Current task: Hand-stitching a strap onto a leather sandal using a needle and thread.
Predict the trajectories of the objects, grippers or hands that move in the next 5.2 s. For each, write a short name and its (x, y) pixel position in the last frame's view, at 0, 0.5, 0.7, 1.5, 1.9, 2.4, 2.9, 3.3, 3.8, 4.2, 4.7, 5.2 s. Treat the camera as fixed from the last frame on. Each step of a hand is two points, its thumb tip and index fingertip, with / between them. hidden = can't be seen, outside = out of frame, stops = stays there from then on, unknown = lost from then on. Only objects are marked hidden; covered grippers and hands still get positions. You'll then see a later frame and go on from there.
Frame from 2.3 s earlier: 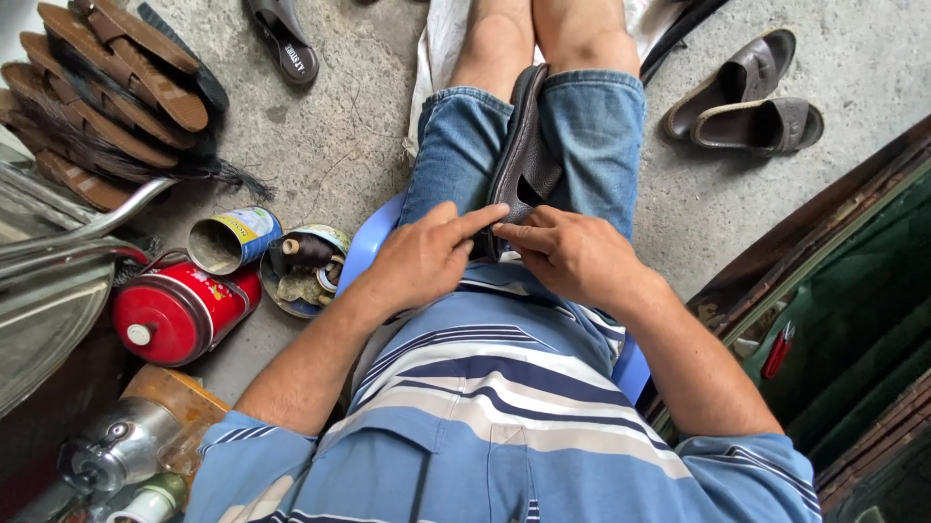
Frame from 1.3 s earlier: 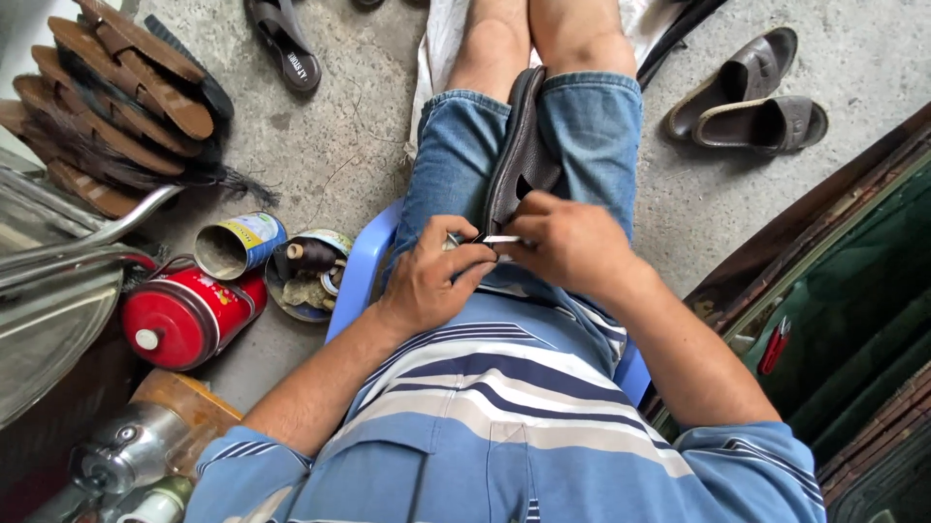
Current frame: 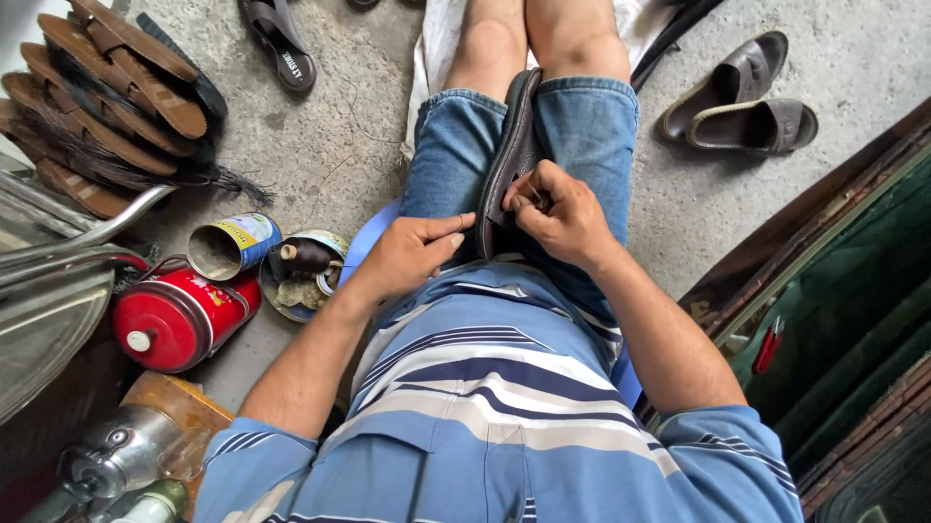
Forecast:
metal stitching awl needle: (535, 196) (510, 217) (497, 221) (491, 225) (488, 227) (486, 223) (506, 208) (523, 196) (544, 180) (535, 188) (527, 241) hidden
left hand: (456, 242)/(467, 219) (377, 186)/(382, 170) (478, 248)/(486, 190) (497, 245)/(499, 189) (438, 273)/(446, 263) (472, 245)/(481, 203) (509, 249)/(514, 214) (487, 227)/(490, 221) (463, 239)/(475, 225) (439, 245)/(454, 207) (406, 225)/(433, 231) (485, 239)/(491, 183)
right hand: (520, 203)/(526, 207) (542, 228)/(515, 209) (528, 234)/(500, 222) (516, 236)/(497, 227) (513, 236)/(500, 233) (508, 240)/(490, 226) (584, 234)/(537, 199) (511, 224)/(514, 237) (516, 205)/(520, 199) (516, 202)/(522, 203) (530, 261)/(546, 248) (535, 232)/(502, 218)

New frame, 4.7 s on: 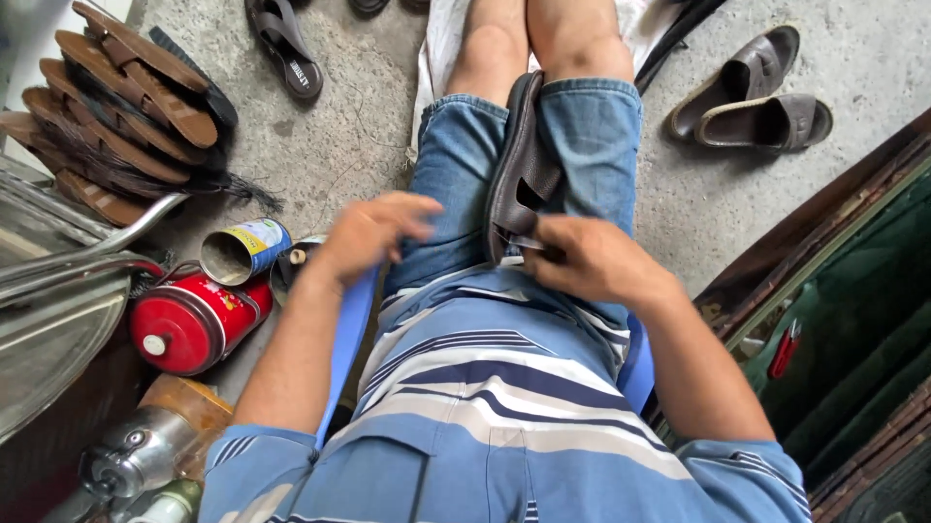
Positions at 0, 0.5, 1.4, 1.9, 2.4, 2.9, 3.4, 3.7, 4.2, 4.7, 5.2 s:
metal stitching awl needle: (527, 244) hidden hidden (493, 224) (493, 225) (516, 222) (543, 218) (507, 232) (526, 204) (527, 223) hidden
red thread snips: (786, 350) (786, 350) (786, 350) (786, 350) (786, 350) (786, 350) (786, 350) (786, 350) (786, 350) (786, 350) (801, 337)
left hand: (407, 228)/(434, 234) (484, 242)/(490, 185) (503, 244)/(504, 190) (443, 262)/(452, 256) (472, 241)/(469, 210) (497, 241)/(512, 207) (489, 225)/(491, 215) (486, 245)/(488, 234) (373, 261)/(396, 279) (466, 234)/(493, 210) (381, 181)/(383, 168)
right hand: (530, 264)/(546, 250) (535, 235)/(501, 221) (538, 240)/(513, 228) (522, 237)/(507, 226) (516, 243)/(503, 222) (591, 234)/(543, 201) (508, 220)/(501, 216) (507, 248)/(520, 240) (498, 211)/(504, 208) (518, 226)/(526, 224) (799, 331)/(805, 330)

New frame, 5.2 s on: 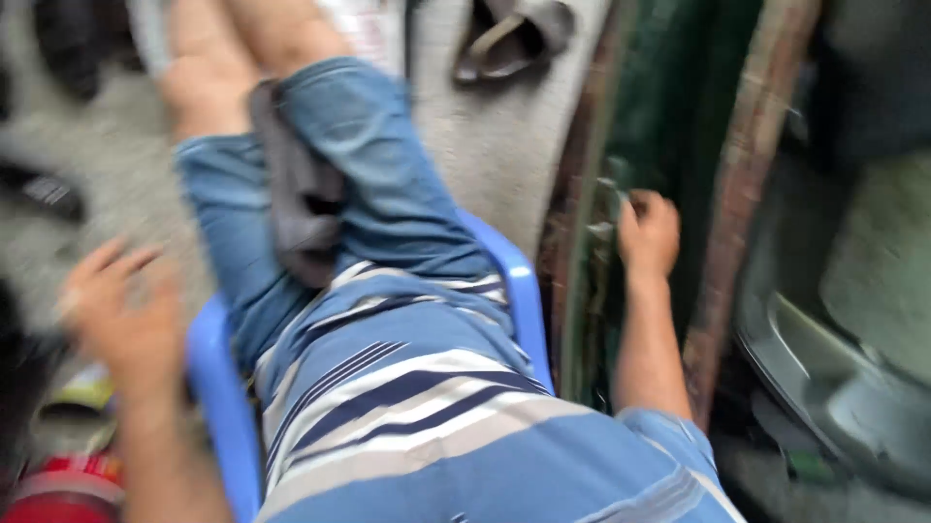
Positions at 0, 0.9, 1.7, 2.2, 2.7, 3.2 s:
dark brown leather sandal with stitched edge: (298, 186) (277, 201) (267, 199) (268, 199) (252, 212) (312, 199)
red thread snips: (628, 205) (312, 225) (257, 259) (259, 260) (299, 233) (403, 203)
left hand: (160, 266)/(154, 252) (224, 284)/(221, 272) (205, 268)/(225, 280) (213, 272)/(230, 279) (224, 300)/(210, 260) (344, 277)/(327, 227)
right hand: (623, 201)/(629, 198) (331, 241)/(300, 207) (261, 269)/(242, 254) (260, 269)/(247, 255) (295, 250)/(271, 224) (392, 217)/(384, 184)

